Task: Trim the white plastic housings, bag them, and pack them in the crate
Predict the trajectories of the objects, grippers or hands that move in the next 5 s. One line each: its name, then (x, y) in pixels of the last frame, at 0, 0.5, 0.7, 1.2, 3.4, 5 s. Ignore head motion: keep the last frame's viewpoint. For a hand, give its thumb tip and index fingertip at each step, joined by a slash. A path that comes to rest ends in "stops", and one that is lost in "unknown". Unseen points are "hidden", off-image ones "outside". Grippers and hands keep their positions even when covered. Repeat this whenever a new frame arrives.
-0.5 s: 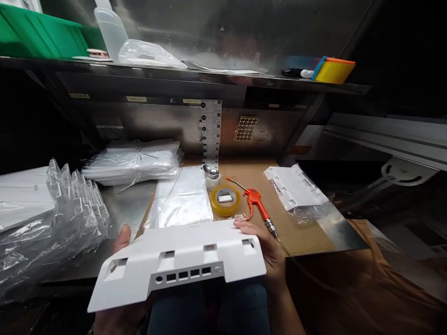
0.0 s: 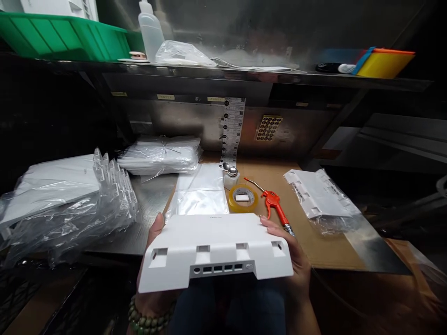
white plastic router housing: (217, 249) (218, 239) (217, 238) (213, 234) (143, 236) hidden
small white wiping pad: (242, 197) (242, 197) (242, 197) (242, 197) (238, 188) (224, 205)
left hand: (169, 215)/(192, 219) (143, 244)/(166, 219) (151, 236)/(170, 212) (170, 221)/(189, 216) (112, 237)/(117, 229) unknown
right hand: (269, 248)/(269, 231) (273, 250)/(284, 234) (272, 248)/(283, 231) (265, 237)/(265, 221) (237, 189)/(242, 188) (225, 207)/(225, 203)

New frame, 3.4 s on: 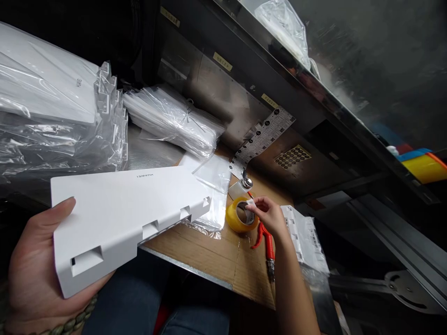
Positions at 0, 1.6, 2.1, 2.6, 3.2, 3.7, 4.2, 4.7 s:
white plastic router housing: (126, 216) hidden hidden (168, 244) (179, 242) (180, 242) stops
small white wiping pad: (250, 204) (259, 233) (250, 248) (264, 241) (244, 262) (211, 285) (225, 272) (217, 294)
right hand: (247, 204)/(250, 203) (251, 232)/(252, 225) (242, 247)/(244, 240) (257, 237)/(258, 232) (236, 258)/(239, 252) (211, 283)/(211, 278) (220, 270)/(220, 264) (215, 282)/(214, 278)

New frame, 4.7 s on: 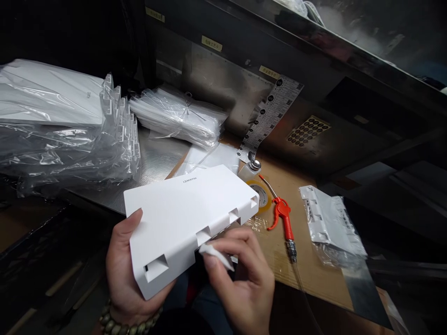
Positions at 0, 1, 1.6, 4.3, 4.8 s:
white plastic router housing: (189, 219) (187, 213) (190, 216) (183, 208) (188, 210)
small white wiping pad: (216, 256) (173, 273) (208, 251) (287, 247) (300, 235)
left hand: (140, 211)/(157, 193) (144, 209)/(168, 194) (146, 209)/(163, 194) (137, 182)/(170, 185) unknown
right hand: (216, 248)/(214, 243) (176, 276)/(171, 270) (208, 249)/(205, 241) (286, 245)/(286, 241) (296, 237)/(297, 227)

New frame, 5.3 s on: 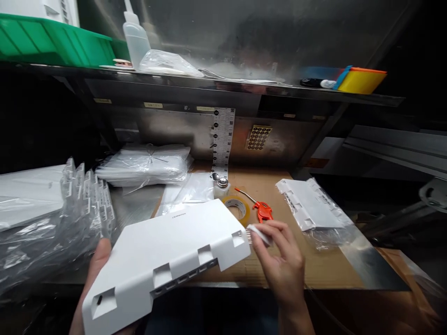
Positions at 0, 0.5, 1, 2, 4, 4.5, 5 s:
white plastic router housing: (171, 253) (171, 255) (177, 251) (179, 248) (184, 258) (195, 255) (194, 250)
small white wiping pad: (258, 234) (212, 264) (267, 234) (262, 240) (262, 233) (265, 236) (264, 236)
left hand: (106, 247)/(145, 227) (111, 247)/(145, 224) (117, 247)/(143, 234) (107, 249)/(136, 234) (70, 304)/(130, 245) unknown
right hand: (257, 236)/(255, 230) (212, 258)/(207, 255) (263, 236)/(267, 234) (258, 242)/(264, 240) (263, 230)/(258, 225) (263, 236)/(260, 229) (264, 234)/(260, 229)

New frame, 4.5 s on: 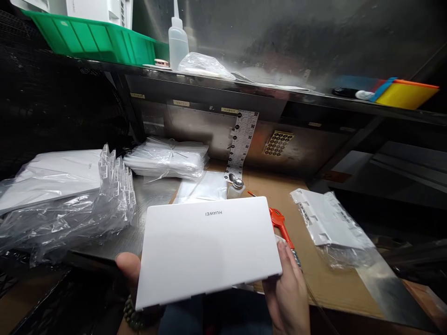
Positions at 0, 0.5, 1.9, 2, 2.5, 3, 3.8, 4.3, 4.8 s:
white plastic router housing: (208, 249) (208, 244) (228, 241) (226, 241) (213, 248) (198, 243) (194, 245) (195, 245) (184, 241)
small white wiping pad: (280, 242) (280, 243) (297, 256) (292, 257) (288, 249) (278, 243) (253, 260) (253, 258) (267, 251)
right hand: (280, 242)/(274, 234) (281, 240)/(274, 235) (307, 249)/(293, 241) (304, 252)/(290, 243) (297, 243)/(284, 242) (277, 248)/(275, 238) (255, 262)/(248, 259) (256, 259)/(251, 256) (269, 261)/(264, 248)

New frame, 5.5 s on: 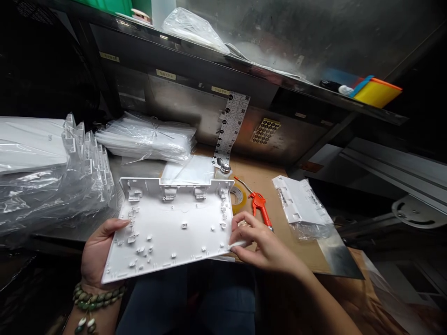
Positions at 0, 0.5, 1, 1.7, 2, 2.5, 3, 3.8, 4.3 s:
white plastic router housing: (173, 226) (176, 225) (171, 218) (162, 205) (167, 206) (169, 212) (177, 210) (169, 224) hidden
small white wiping pad: (237, 245) (241, 244) (259, 220) (227, 168) (215, 170) (162, 255) (150, 260) (234, 231) (254, 213)
left hand: (122, 227)/(139, 200) (132, 224)/(145, 202) unknown
right hand: (235, 248)/(231, 248) (235, 247)/(233, 245) (262, 221)/(257, 220) (227, 164)/(227, 168) (214, 169)/(216, 169) (163, 259)/(150, 257) (162, 258)/(153, 255) (241, 230)/(236, 226) (256, 215)/(252, 211)

